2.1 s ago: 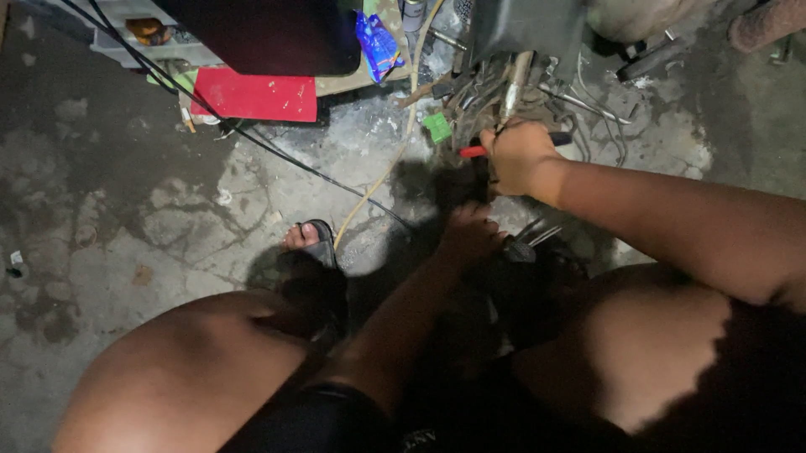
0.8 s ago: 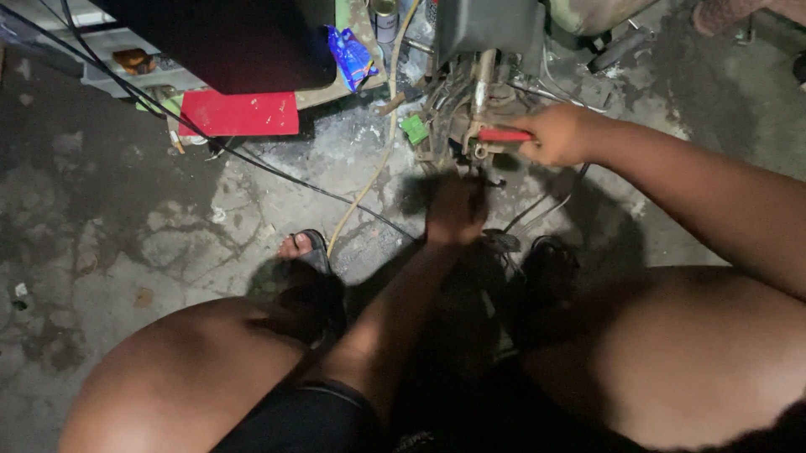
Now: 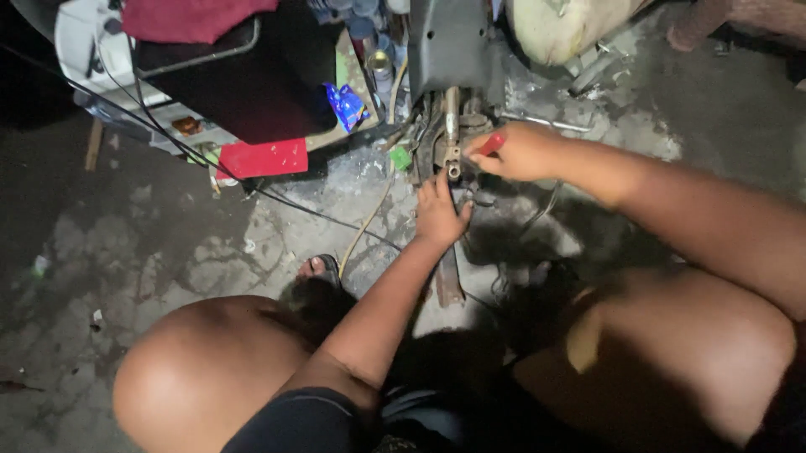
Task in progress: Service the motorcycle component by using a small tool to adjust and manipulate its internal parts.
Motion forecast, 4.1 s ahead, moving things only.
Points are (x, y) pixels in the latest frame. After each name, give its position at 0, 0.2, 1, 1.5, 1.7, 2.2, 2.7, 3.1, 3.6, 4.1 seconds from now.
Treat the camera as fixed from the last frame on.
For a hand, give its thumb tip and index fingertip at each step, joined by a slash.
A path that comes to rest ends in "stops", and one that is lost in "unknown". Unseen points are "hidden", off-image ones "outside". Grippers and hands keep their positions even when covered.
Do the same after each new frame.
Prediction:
red-handled brush: (484, 148) (476, 157) (477, 152) (480, 168) (480, 164) (483, 156) (476, 145) (471, 158) (472, 148) (474, 156)
left hand: (470, 204)/(445, 168) (472, 210)/(444, 172) (470, 237)/(435, 189) (457, 189)/(432, 158) (459, 183)/(443, 160) (467, 174)/(446, 168) (463, 175)/(448, 173) (458, 175)/(446, 176) (449, 174)/(440, 178) (434, 173)/(428, 172)
right hand: (473, 162)/(473, 158) (466, 167)/(460, 161) (469, 159)/(460, 153) (475, 176)/(457, 164) (474, 169)/(458, 160) (476, 158)/(463, 154) (468, 155)/(453, 145) (464, 159)/(452, 153) (464, 156)/(457, 150) (467, 159)/(459, 155)

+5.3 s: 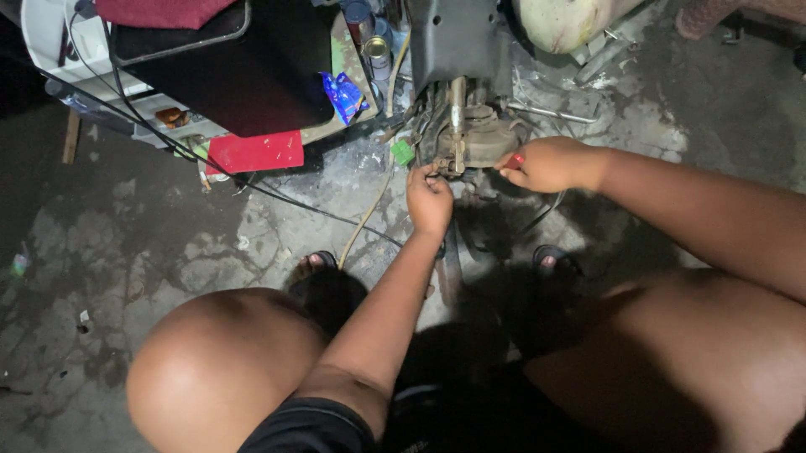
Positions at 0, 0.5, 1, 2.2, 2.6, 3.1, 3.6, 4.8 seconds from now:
red-handled brush: (509, 162) (514, 156) (485, 149) (496, 157) (488, 153) (481, 151) (490, 138) (500, 142)
metal universal joint yoke: (447, 165) (451, 163) (456, 161) (467, 164) (467, 168) (462, 166) (464, 170) (456, 163)
left hand: (430, 181)/(434, 171) (439, 185)/(443, 174) (449, 192)/(454, 169) (474, 197)/(481, 167) (472, 197)/(479, 175) (459, 188)/(457, 181) (480, 183)/(477, 178) (464, 205)/(471, 204)
right hand: (504, 172)/(507, 175) (506, 166)/(500, 160) (480, 153)/(461, 137) (494, 163)/(487, 159) (479, 158)/(463, 146) (470, 162)/(460, 154) (488, 150)/(498, 155) (493, 157)/(487, 158)

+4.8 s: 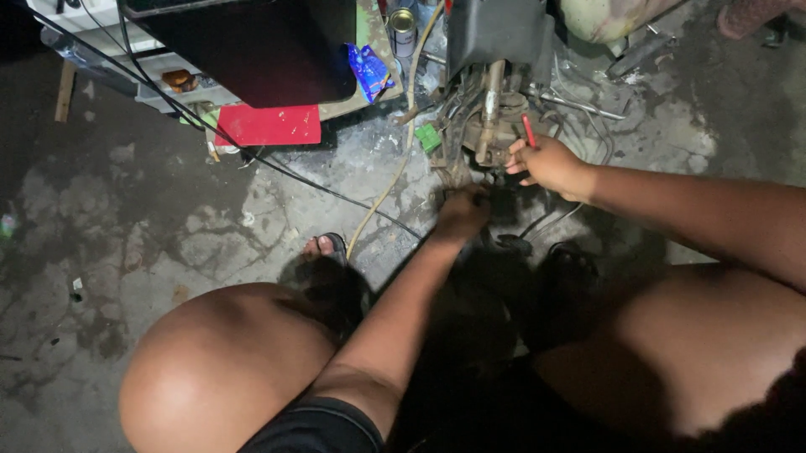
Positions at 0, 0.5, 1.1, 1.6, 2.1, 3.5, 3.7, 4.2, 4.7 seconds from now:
red-handled brush: (528, 136) (547, 181) (642, 213) (551, 328) (544, 276) (589, 227) (595, 230) (617, 237) (552, 232)
left hand: (484, 199)/(490, 198) (483, 202)/(471, 194) (478, 238)/(469, 237) (472, 261)/(464, 257) (480, 264)/(481, 251) (453, 290)/(460, 250) (450, 295)/(458, 252) (465, 315)/(464, 256) (456, 269)/(441, 244)
right hand: (519, 151)/(512, 151) (540, 184)/(528, 190) (623, 222)/(654, 250) (540, 343)/(570, 355) (531, 276)/(528, 282) (608, 224)/(571, 211) (619, 227)/(581, 213) (652, 241)/(607, 220) (548, 232)/(536, 227)

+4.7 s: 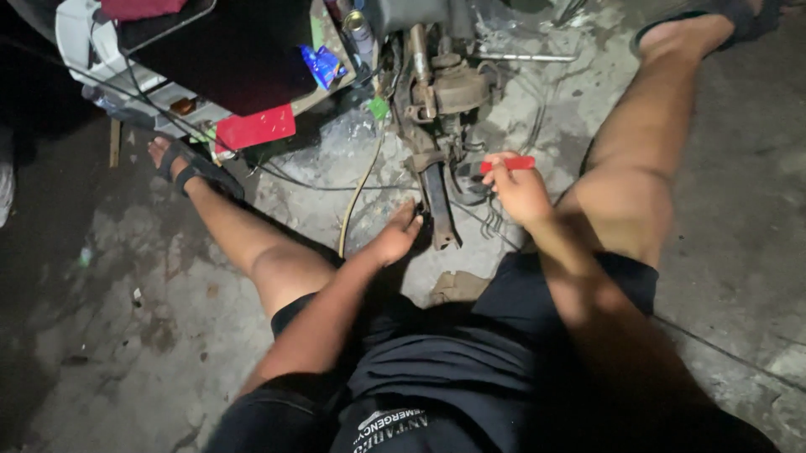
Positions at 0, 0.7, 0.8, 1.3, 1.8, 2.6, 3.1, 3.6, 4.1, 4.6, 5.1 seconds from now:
red-handled brush: (499, 165) (440, 193) (437, 194) (439, 193) (430, 192) (432, 198) (436, 195) (434, 192) (431, 207) (426, 206) (424, 208)
left hand: (422, 217)/(411, 201) (417, 232)/(414, 242) (416, 232)/(413, 243) (418, 232)/(413, 232) (413, 225)/(409, 228) (417, 233)/(409, 236) (416, 233)/(408, 236) (415, 232)/(406, 235) (415, 233)/(400, 228) (417, 231)/(403, 220) (418, 232)/(411, 229)
right hand: (494, 165)/(485, 164) (427, 190)/(430, 190) (427, 196)/(440, 205) (430, 192)/(442, 206) (418, 196)/(425, 210) (424, 197)/(421, 214) (426, 202)/(433, 223) (425, 196)/(435, 210) (423, 213)/(433, 235) (418, 204)/(421, 212) (415, 205)/(417, 228)

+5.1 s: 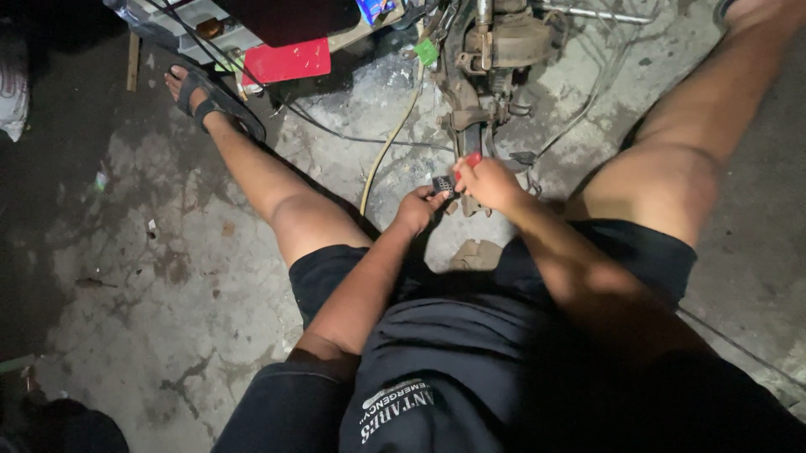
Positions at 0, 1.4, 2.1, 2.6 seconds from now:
red-handled brush: (466, 167) (461, 180) (469, 167) (482, 178)
right hand: (457, 162)/(455, 188) (448, 182)/(446, 177) (456, 185)/(458, 185) (467, 187)/(480, 195)

